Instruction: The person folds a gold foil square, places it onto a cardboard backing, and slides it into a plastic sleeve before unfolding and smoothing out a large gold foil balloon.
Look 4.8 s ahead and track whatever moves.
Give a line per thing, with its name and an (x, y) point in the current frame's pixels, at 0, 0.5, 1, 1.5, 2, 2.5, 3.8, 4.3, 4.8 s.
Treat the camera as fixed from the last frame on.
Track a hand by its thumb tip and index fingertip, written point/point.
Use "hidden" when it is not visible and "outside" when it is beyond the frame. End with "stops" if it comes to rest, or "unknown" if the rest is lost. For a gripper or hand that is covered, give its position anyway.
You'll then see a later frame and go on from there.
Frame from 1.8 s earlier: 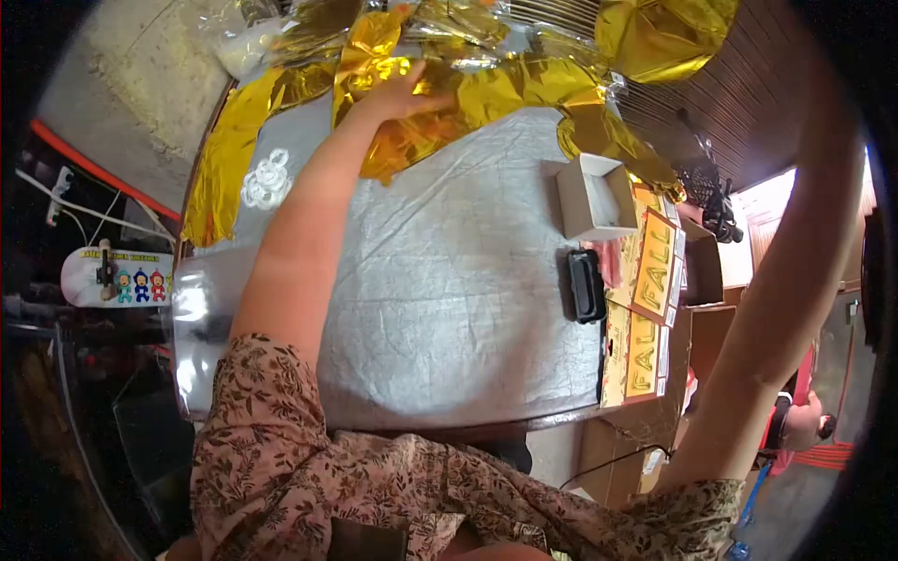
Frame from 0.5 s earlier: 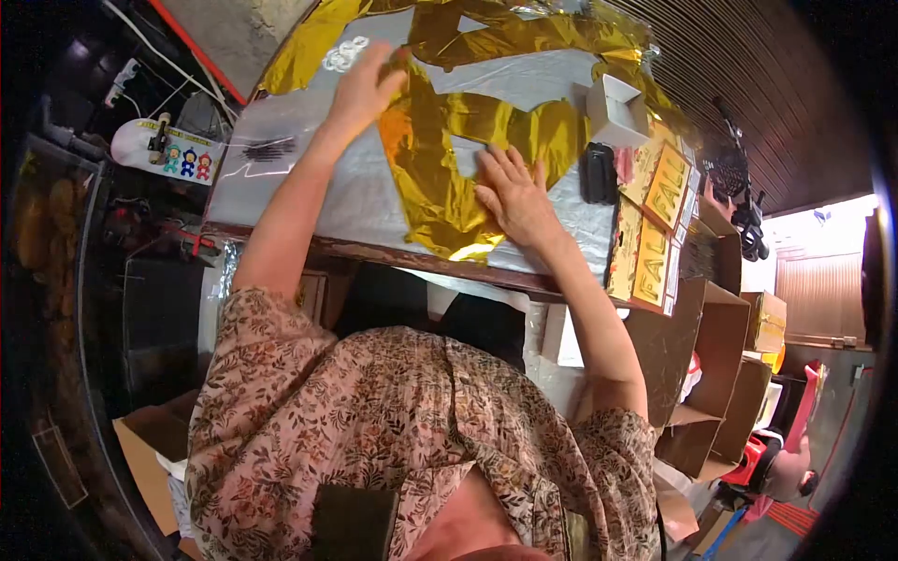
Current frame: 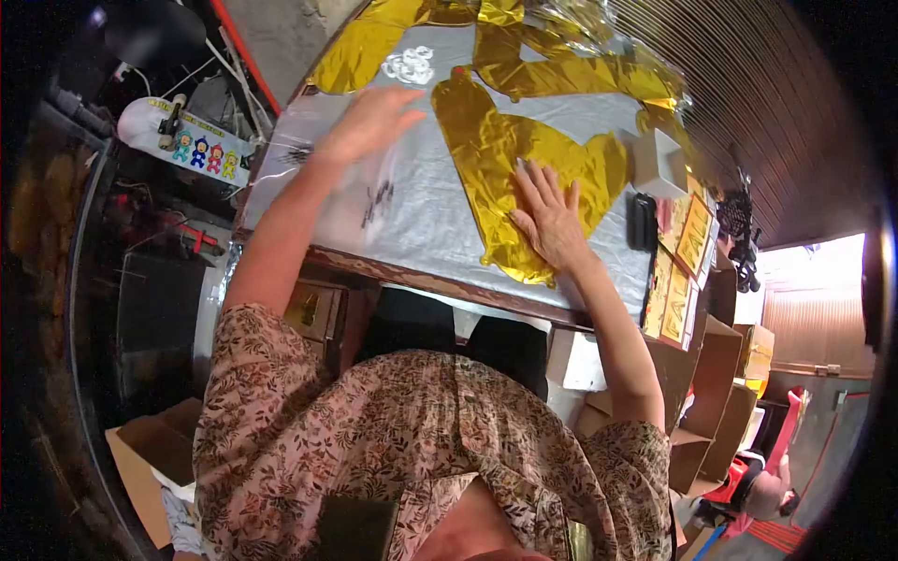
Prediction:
gold foil letter A balloon: (522, 171) (512, 169) (500, 176) stops
left hand: (417, 117)/(415, 94) (331, 76)/(333, 66) (337, 80)/(338, 71) (339, 68)/(338, 67) (337, 31)/(334, 27) (343, 77)/(342, 70) (372, 29)/(380, 27) unknown
right hand: (514, 212)/(522, 169) (498, 207)/(505, 168) (382, 84)/(381, 61) (384, 60)/(380, 43) (353, 43)/(355, 45) (362, 36)/(361, 54) outside unknown

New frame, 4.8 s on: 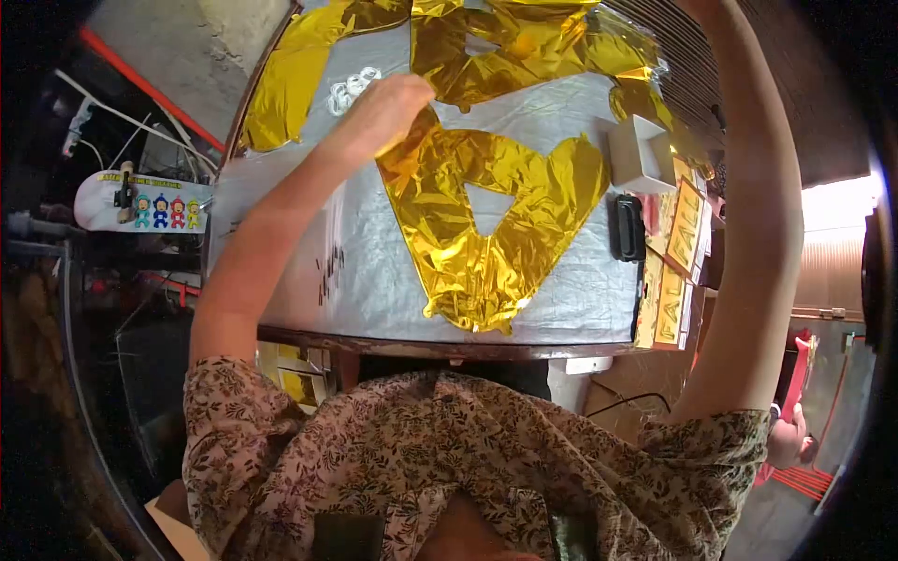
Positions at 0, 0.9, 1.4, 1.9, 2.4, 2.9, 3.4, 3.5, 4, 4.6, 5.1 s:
gold foil letter L balloon: hidden (500, 152) (498, 160) (503, 143) (508, 139) (503, 144) (503, 170) (501, 176) (499, 171) stops
left hand: (423, 102)/(429, 97) (425, 12)/(407, 6) outside (415, 18)/(413, 7) (372, 113)/(372, 95) (357, 106)/(361, 88) (416, 196)/(411, 159) (415, 196)/(410, 159) (416, 202)/(406, 166) (417, 205)/(409, 168) (443, 214)/(445, 181)
right hand: outside (512, 259)/(490, 231) (508, 256)/(490, 233) (523, 220)/(512, 212) (525, 219)/(518, 218) (515, 224)/(516, 207) (510, 267)/(491, 251) (505, 290)/(489, 267) (477, 259)/(481, 214) (471, 267)/(480, 222) (470, 266)/(482, 221)

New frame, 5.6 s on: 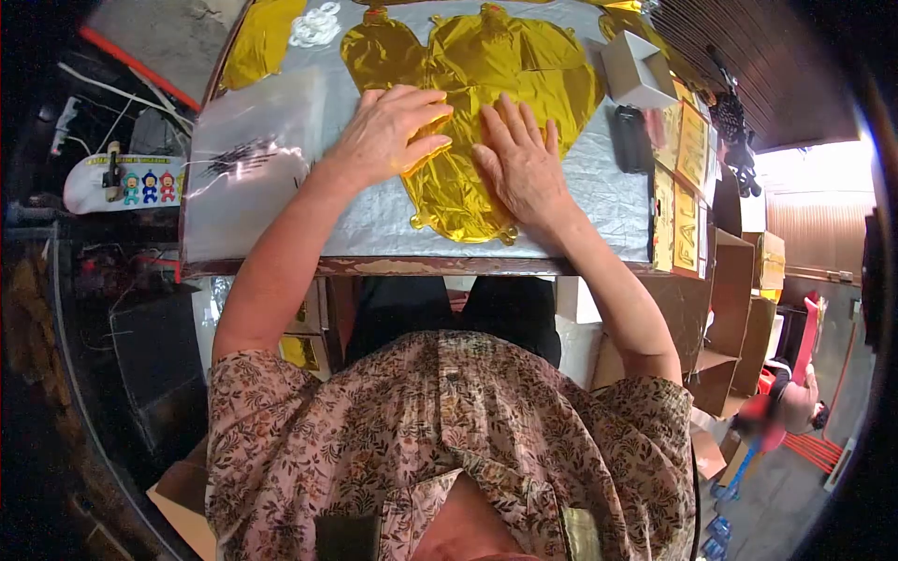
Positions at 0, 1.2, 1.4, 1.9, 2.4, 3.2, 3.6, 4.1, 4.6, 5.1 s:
gold foil letter balloon: (631, 25) (631, 25) (631, 25) (631, 25) (631, 25) (631, 25) (653, 42) (684, 64) (674, 58) (667, 55)
left hand: (442, 141)/(445, 108) (420, 122)/(409, 87) (415, 119)/(409, 89) (415, 122)/(407, 90) (416, 122)/(409, 93) (694, 72)/(691, 66) (687, 76)/(684, 76) (691, 59)/(680, 51) (688, 59)/(674, 43) (691, 44)/(685, 38)
right hand: (479, 152)/(490, 108) (474, 155)/(488, 111) (474, 155)/(489, 110) (474, 157)/(489, 112) (474, 159)/(492, 113) (674, 163)/(684, 124) (718, 181)/(722, 158) (719, 111)/(729, 93) (705, 64)/(709, 53) (711, 62)/(730, 56)

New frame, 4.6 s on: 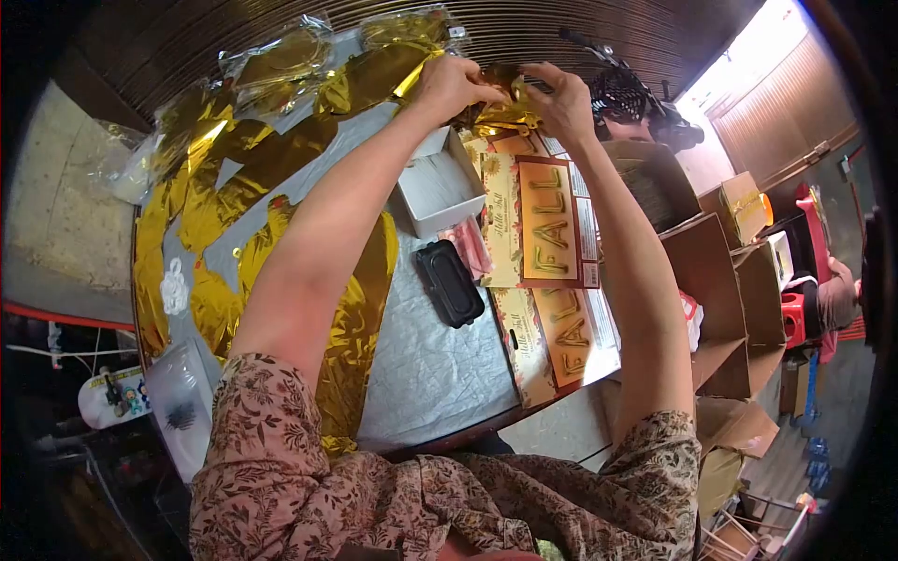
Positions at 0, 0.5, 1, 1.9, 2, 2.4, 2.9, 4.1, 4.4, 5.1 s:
gold foil letter balloon: (494, 101) (486, 103) (431, 78) (169, 92) (142, 164) (128, 301) (210, 332) (292, 251) (293, 334) (290, 348)
left hand: (499, 99)/(475, 89) (493, 76)/(487, 69) (389, 4)/(393, 4) unknown
right hand: (523, 89)/(523, 67) (520, 86)/(544, 54) (550, 82)/(547, 72) (423, 106)/(419, 88) (388, 83)/(397, 82) unknown

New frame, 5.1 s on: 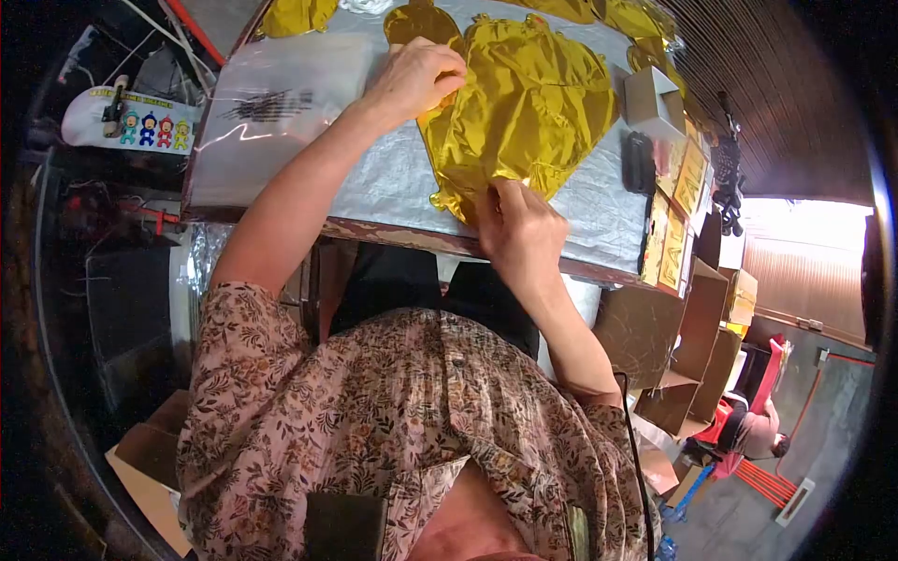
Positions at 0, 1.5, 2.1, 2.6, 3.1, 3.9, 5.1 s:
gold foil letter balloon: (516, 112) (501, 136) (497, 137) (507, 133) (501, 136) (504, 126) (504, 126)
left hand: (460, 80)/(458, 70) (492, 107)/(514, 83) (473, 94)/(473, 66) (469, 96)/(473, 68) (469, 97)/(471, 69) (460, 86)/(467, 67) (465, 88)/(471, 69)
right hand: (495, 193)/(504, 185) (518, 148)/(538, 120) (527, 146)/(536, 118) (550, 130)/(546, 102) (541, 127)/(536, 102) (534, 129)/(535, 103) (538, 129)/(541, 108)

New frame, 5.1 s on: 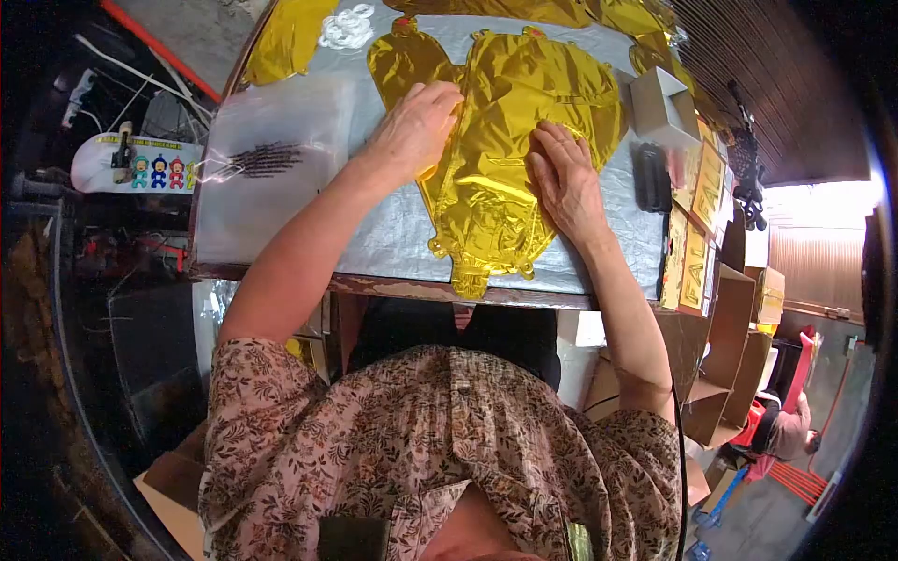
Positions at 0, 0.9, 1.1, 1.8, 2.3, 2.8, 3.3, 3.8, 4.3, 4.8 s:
right hand: (537, 157)/(539, 132) (537, 155)/(541, 129) (558, 138)/(572, 110) (564, 116)/(578, 94) (566, 115)/(580, 91) (540, 126)/(541, 103) (536, 132)/(539, 106) (524, 151)/(528, 124) (522, 150)/(524, 122) (517, 154)/(518, 124)

